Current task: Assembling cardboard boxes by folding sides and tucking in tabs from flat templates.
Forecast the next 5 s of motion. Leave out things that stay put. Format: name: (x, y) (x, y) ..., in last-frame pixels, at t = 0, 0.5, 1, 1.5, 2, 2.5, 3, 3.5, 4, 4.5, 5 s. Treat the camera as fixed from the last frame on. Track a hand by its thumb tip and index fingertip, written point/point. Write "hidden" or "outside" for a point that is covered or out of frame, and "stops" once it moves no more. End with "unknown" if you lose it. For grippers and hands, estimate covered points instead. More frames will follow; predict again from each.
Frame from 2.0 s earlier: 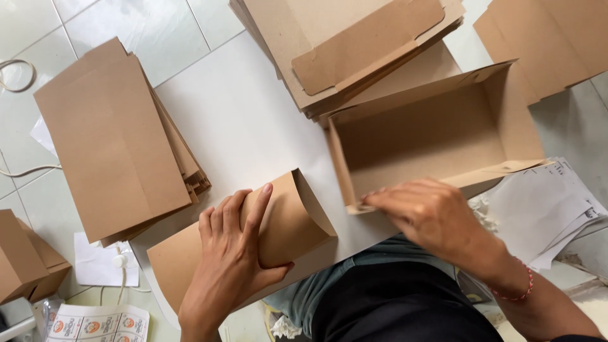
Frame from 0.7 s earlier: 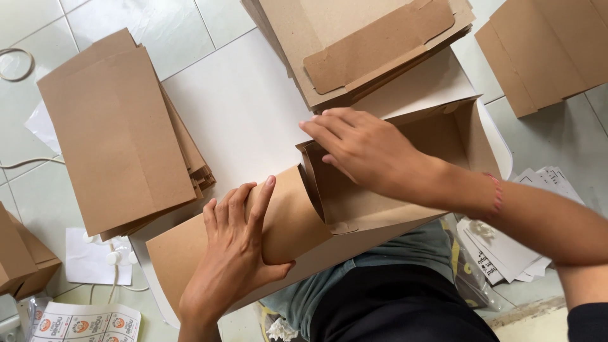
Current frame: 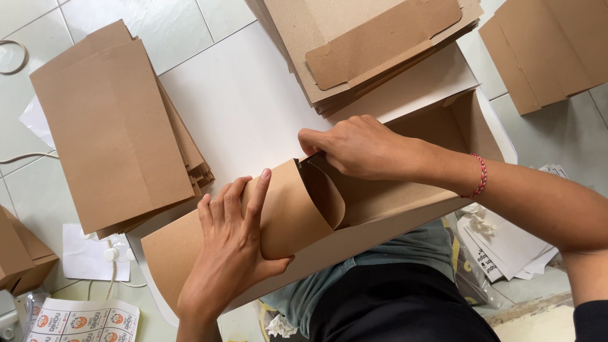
folded brown cardboard tray: (404, 166) (400, 172) (378, 178) (364, 187) (358, 187) (352, 192) (349, 192) (340, 198) hidden hidden hidden
brown cardboard box sleeve: (239, 230) (245, 234) (243, 243) (250, 242) (256, 239) (262, 239) (265, 237) (266, 238) (254, 246) (260, 234) (280, 231)
left hand: (289, 257)/(265, 174) (300, 271)/(285, 184) (303, 275)/(289, 192) (319, 270)/(299, 191) (184, 274)/(126, 247) (179, 277)/(151, 240) (184, 275)/(154, 239) (183, 275)/(154, 239) (172, 284)/(152, 241) (210, 329)/(198, 309) (232, 307)/(222, 306)
right hand: (333, 146)/(317, 150) (326, 153)/(308, 153) (429, 132)/(438, 79) (446, 141)/(444, 84) (432, 144)/(440, 90) (404, 154)/(396, 108) (376, 176)/(360, 127) (358, 189)/(327, 146) (344, 190)/(320, 150) (369, 227)/(365, 192) (364, 227)/(360, 197)

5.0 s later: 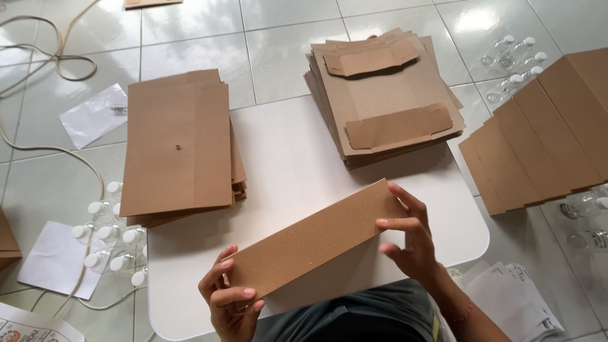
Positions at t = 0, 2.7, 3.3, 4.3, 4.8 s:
brown cardboard box sleeve: (313, 240) (467, 177) stops
brown cardboard tray template with tabs: (388, 92) (387, 94) (322, 222) (311, 254) (315, 252)
right hand: (383, 246)/(383, 223) (386, 135)/(395, 104) (305, 267)/(301, 247) (330, 224)/(333, 181) (373, 202)/(356, 173)

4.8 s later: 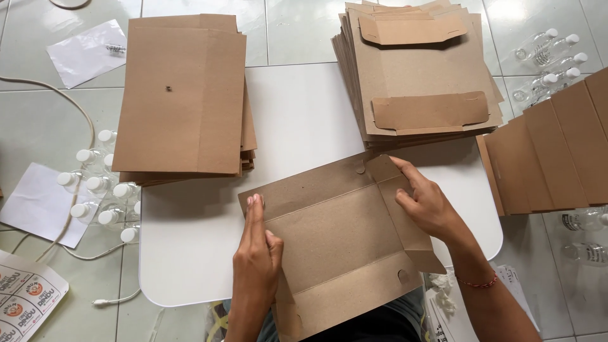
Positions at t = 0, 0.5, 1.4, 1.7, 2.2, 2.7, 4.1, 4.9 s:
brown cardboard tray template with tabs: (337, 239) (338, 249) (348, 250) (346, 238) (349, 241) (344, 243) (344, 245) (351, 242)
left hand: (267, 236)/(256, 197) (239, 244)/(246, 222) (245, 240)/(256, 232) (275, 216)/(272, 210) (280, 204)/(277, 205) stops
right hand: (401, 193)/(386, 158) (399, 197)/(385, 193) (289, 202)/(288, 197) (285, 194)/(286, 188) (279, 192)/(289, 201) (281, 197)/(301, 199) (280, 197)/(289, 199) (295, 203)/(291, 211)

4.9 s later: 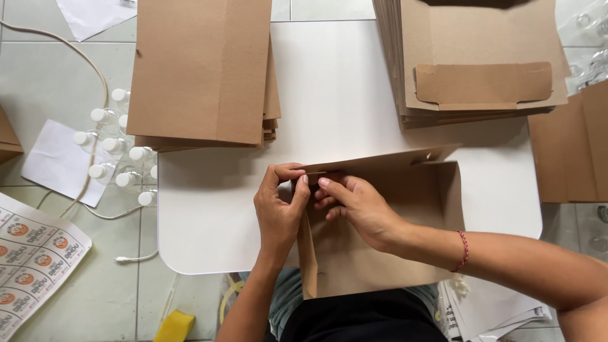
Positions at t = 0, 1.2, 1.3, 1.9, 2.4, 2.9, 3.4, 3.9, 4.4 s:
brown cardboard tray template with tabs: (380, 226) (360, 213) (359, 211) (340, 221) (332, 223) stops
left hand: (306, 179)/(302, 178) (282, 167)/(276, 152) (265, 179)/(251, 159) (398, 227)/(396, 186) (396, 220)/(401, 184) (392, 218)/(404, 184) (388, 219)/(404, 184) (391, 220)/(390, 182) (389, 219)/(396, 182)
right hand: (321, 181)/(316, 188) (352, 207)/(342, 205) (404, 167)/(390, 161) (411, 155)/(405, 147) (402, 162)/(407, 174) (395, 170)/(408, 175) stops

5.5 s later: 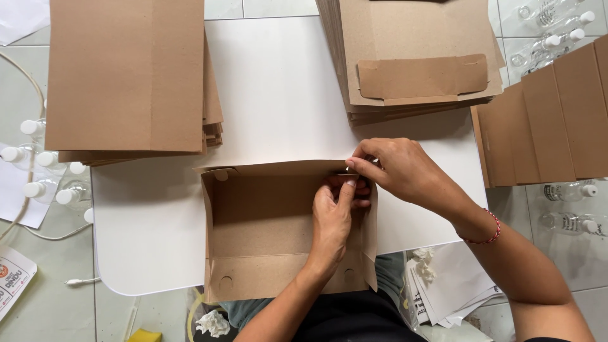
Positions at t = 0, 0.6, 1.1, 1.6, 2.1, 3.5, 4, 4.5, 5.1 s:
brown cardboard tray template with tabs: (290, 228) (288, 227) (290, 225) (295, 232) (319, 177) (331, 213) (331, 212) (336, 211) (340, 211)
left hand: (353, 175)/(357, 179) (354, 182)/(354, 190) (351, 193)/(344, 184) (277, 337)/(290, 327) (220, 287)/(204, 220) (259, 183)/(258, 181) stops
right hand: (351, 163)/(357, 167) (356, 169)/(361, 170) (364, 175)/(355, 169) (399, 211)/(384, 195) (335, 328)/(332, 257) (264, 172)/(283, 173) (261, 174)/(284, 177) (265, 172)/(280, 178) (266, 174)/(278, 178)

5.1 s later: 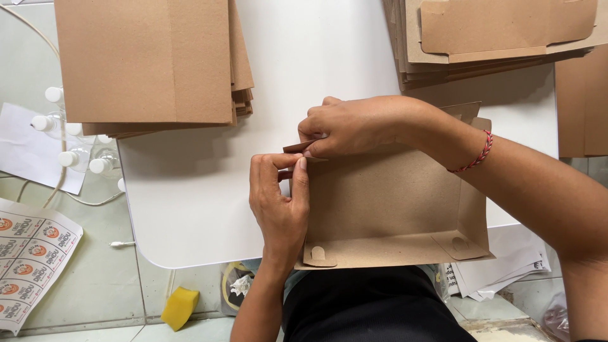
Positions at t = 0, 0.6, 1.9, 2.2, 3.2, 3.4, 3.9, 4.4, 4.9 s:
brown cardboard tray template with tabs: (391, 195) (390, 194) (393, 203) (393, 204) (346, 194) (342, 199) (339, 200) stops
left hand: (300, 160)/(298, 160) (303, 159)/(299, 163) (308, 159)/(304, 154) (308, 162)/(303, 154) (400, 227)/(400, 181) (399, 223)/(396, 181) (396, 223)/(394, 185) (394, 223)/(393, 188) (397, 220)/(407, 173)
right hand: (306, 152)/(318, 154) (312, 138)/(319, 144) (326, 155)/(328, 155) (320, 152)/(318, 150) (451, 167)/(459, 105) (454, 175)/(436, 151) (463, 182)/(460, 182) (463, 189)/(467, 193) (453, 196)/(462, 198)

